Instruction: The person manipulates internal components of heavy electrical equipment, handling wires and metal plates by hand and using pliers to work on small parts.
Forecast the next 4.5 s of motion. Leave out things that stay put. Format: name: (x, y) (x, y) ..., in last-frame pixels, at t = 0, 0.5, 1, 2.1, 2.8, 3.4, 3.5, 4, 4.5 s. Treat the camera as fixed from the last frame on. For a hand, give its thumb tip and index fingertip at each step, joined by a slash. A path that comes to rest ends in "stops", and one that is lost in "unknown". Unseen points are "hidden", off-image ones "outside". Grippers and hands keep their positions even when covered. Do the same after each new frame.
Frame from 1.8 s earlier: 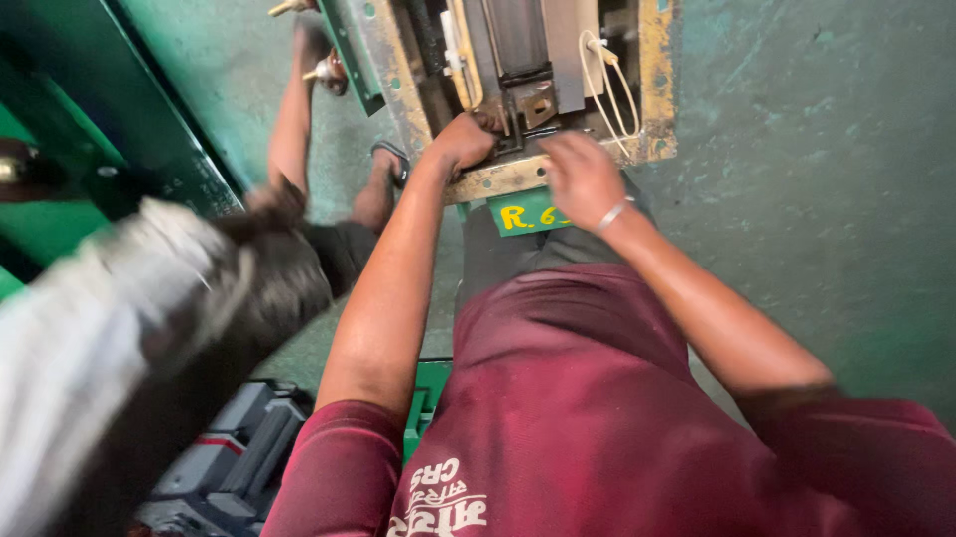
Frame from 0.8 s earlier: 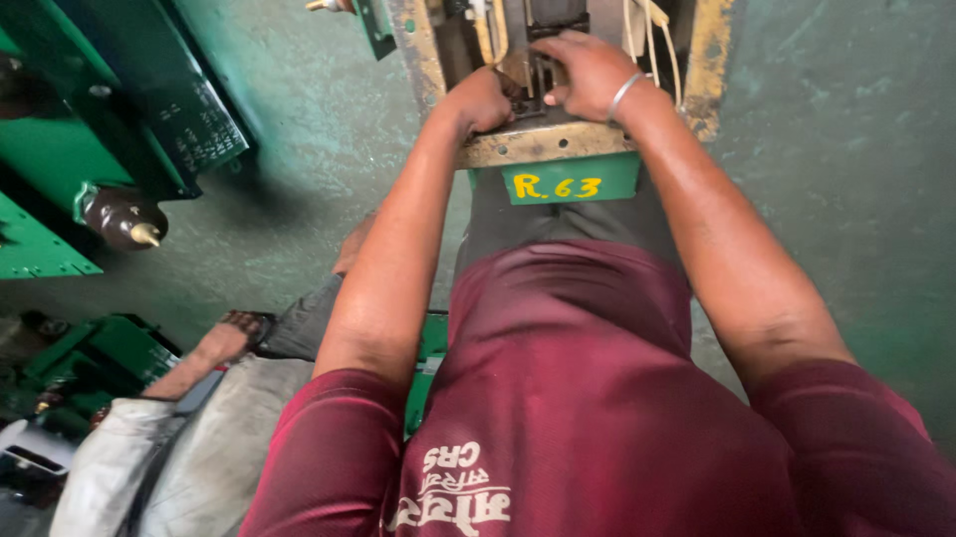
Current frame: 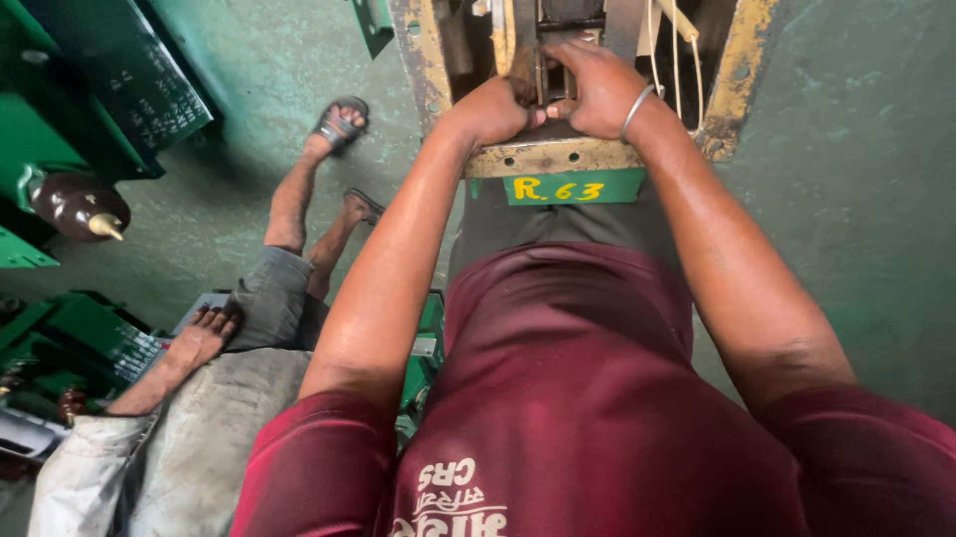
left hand: (539, 122)/(532, 108) (552, 91)/(549, 86) (544, 93)/(539, 87) (542, 74)/(523, 82) (537, 105)/(534, 100) (556, 98)/(546, 92) (551, 98)/(542, 91) (539, 100)/(530, 85) (542, 99)/(528, 88)
right hand: (553, 113)/(550, 48) (550, 111)/(557, 49) (639, 173)/(637, 142) (707, 210)/(710, 207) (736, 185)/(739, 181) (672, 183)/(678, 174) (669, 187)/(676, 178) (678, 185)/(688, 180) (678, 186)/(687, 180)

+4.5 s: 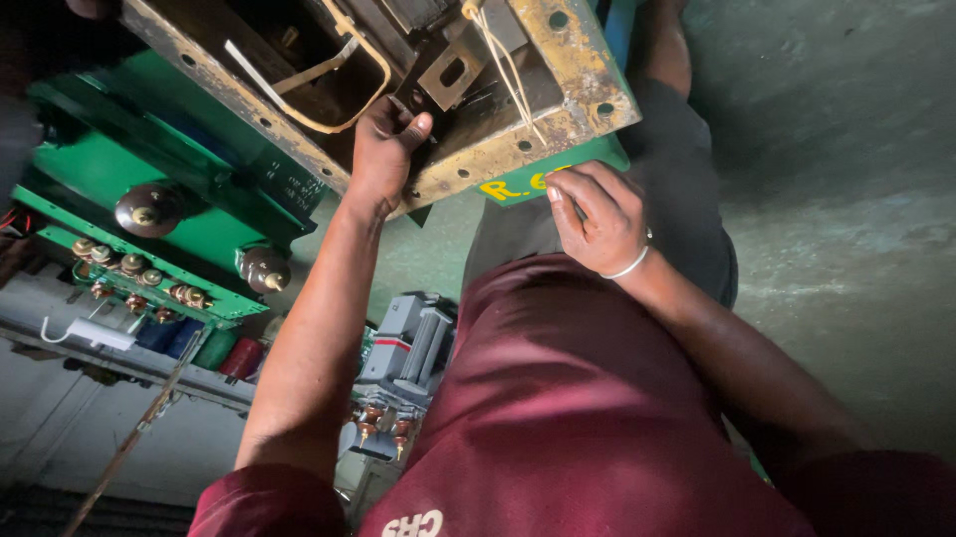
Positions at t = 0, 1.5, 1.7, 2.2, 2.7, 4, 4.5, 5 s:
left hand: (431, 116)/(422, 107) (420, 111)/(419, 108) (420, 110)/(415, 114) (429, 125)/(417, 109) (390, 135)/(383, 117) unknown
right hand: (552, 183)/(552, 176) (440, 197)/(425, 184) (435, 191)/(421, 178) (448, 186)/(431, 174) (436, 173)/(419, 164) (532, 50)/(523, 35) (530, 54)/(514, 40) (530, 44)/(507, 32)

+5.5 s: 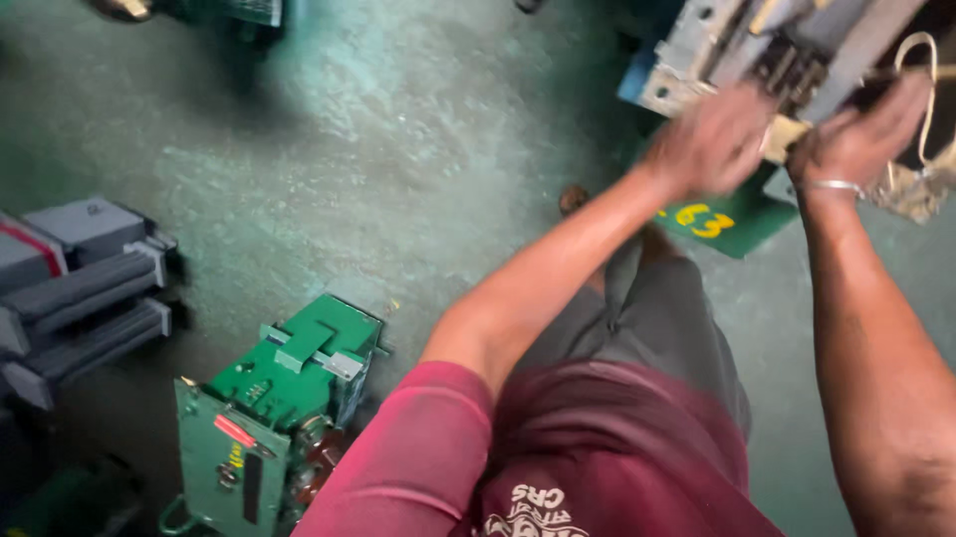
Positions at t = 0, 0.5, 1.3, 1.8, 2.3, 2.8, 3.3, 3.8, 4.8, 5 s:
left hand: (759, 135)/(768, 106) (455, 380)/(453, 379) (520, 486)/(526, 496) (520, 511)/(527, 511) outside outside outside outside outside outside
right hand: (857, 129)/(886, 86) (863, 109)/(895, 79) (786, 397)/(796, 379) (614, 416)/(616, 403) (481, 447)/(486, 441) (335, 421)/(340, 415) (228, 467)/(227, 463) (232, 474)/(228, 468) outside outside

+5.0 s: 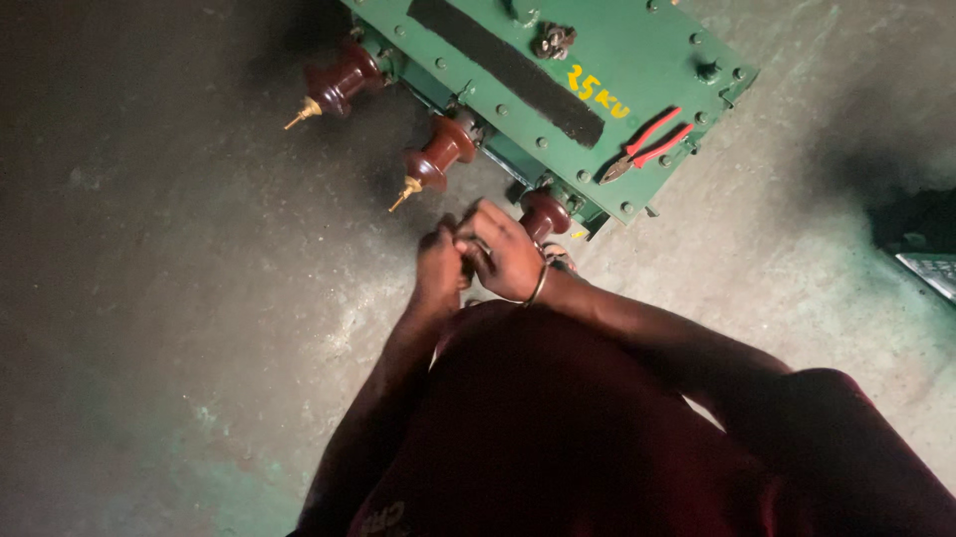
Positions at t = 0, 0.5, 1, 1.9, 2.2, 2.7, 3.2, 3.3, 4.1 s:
steel bolt: (465, 243) (493, 227) (536, 224) (566, 183) (558, 171) (530, 119) (510, 108) (502, 103) (474, 114)
left hand: (448, 227)/(443, 230) (461, 217)/(471, 235) (508, 209)/(519, 234) (555, 168)/(557, 190) (541, 150)/(541, 173) (516, 102)/(510, 126) (501, 105)/(492, 104) (490, 97)/(492, 112) (462, 114)/(475, 138)
right hand: (459, 241)/(465, 233) (490, 257)/(489, 201) (534, 240)/(531, 218) (581, 178)/(563, 174) (570, 159)/(557, 157) (539, 105)/(527, 113) (515, 104)/(515, 109) (514, 90)/(516, 101) (482, 101)/(480, 95)

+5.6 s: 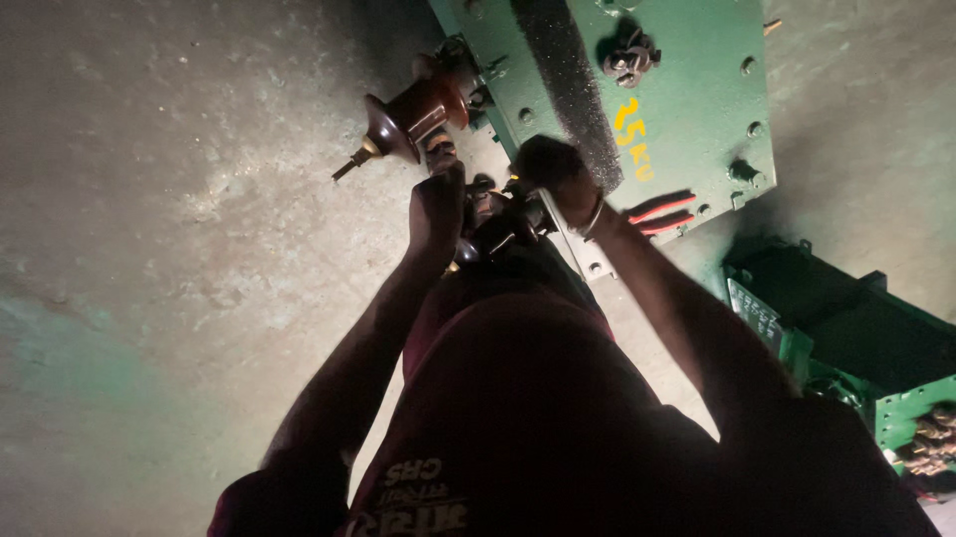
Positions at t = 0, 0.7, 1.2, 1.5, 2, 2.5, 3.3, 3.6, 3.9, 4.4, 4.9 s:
steel bolt: hidden hidden hidden hidden hidden (463, 211) (557, 254) (607, 390) outside outside outside
small metal washers: hidden hidden hidden hidden hidden hidden (630, 281) (629, 450) outside outside outside
left hand: (471, 190)/(462, 187) (450, 222)/(447, 214) (446, 205)/(442, 232) (453, 210)/(446, 237) (450, 211)/(446, 232) (459, 211)/(446, 232) (551, 255)/(566, 258) (602, 389)/(609, 394) outside/(606, 534) outside outside
right hand: (512, 176)/(513, 170) (616, 79)/(619, 51) (619, 81)/(623, 57) (621, 78)/(623, 57) (619, 80)/(624, 53) (618, 92)/(624, 51) (656, 272)/(636, 261) (637, 456)/(635, 434) outside outside outside

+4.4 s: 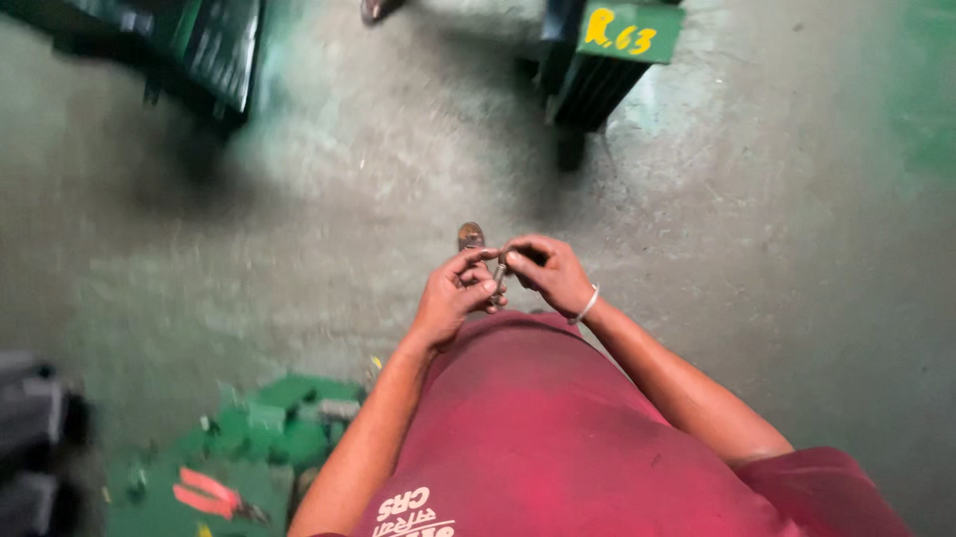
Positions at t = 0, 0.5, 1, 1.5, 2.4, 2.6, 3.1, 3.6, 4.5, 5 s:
steel bolt: (499, 276) (675, 150) (712, 96) (676, 114) (637, 105) (640, 123) (617, 136) hidden hidden hidden
small metal washers: (506, 257) (684, 136) (726, 73) (675, 113) hidden hidden hidden hidden hidden hidden
left hand: (492, 283)/(497, 253) (670, 148)/(675, 131) (710, 94)/(708, 77) (679, 126)/(670, 102) (648, 114)/(639, 106) (648, 117)/(639, 108) (603, 112)/(598, 101) (600, 105)/(593, 116) (621, 120)/(605, 117) (621, 124)/(602, 120)
right hand: (511, 258)/(504, 254) (690, 143)/(684, 133) (731, 91)/(736, 60) (685, 116)/(680, 106) (645, 111)/(646, 123) (646, 119)/(647, 126) (631, 129)/(625, 135) (627, 137)/(616, 140) (620, 130)/(616, 134) (616, 128)/(619, 137)

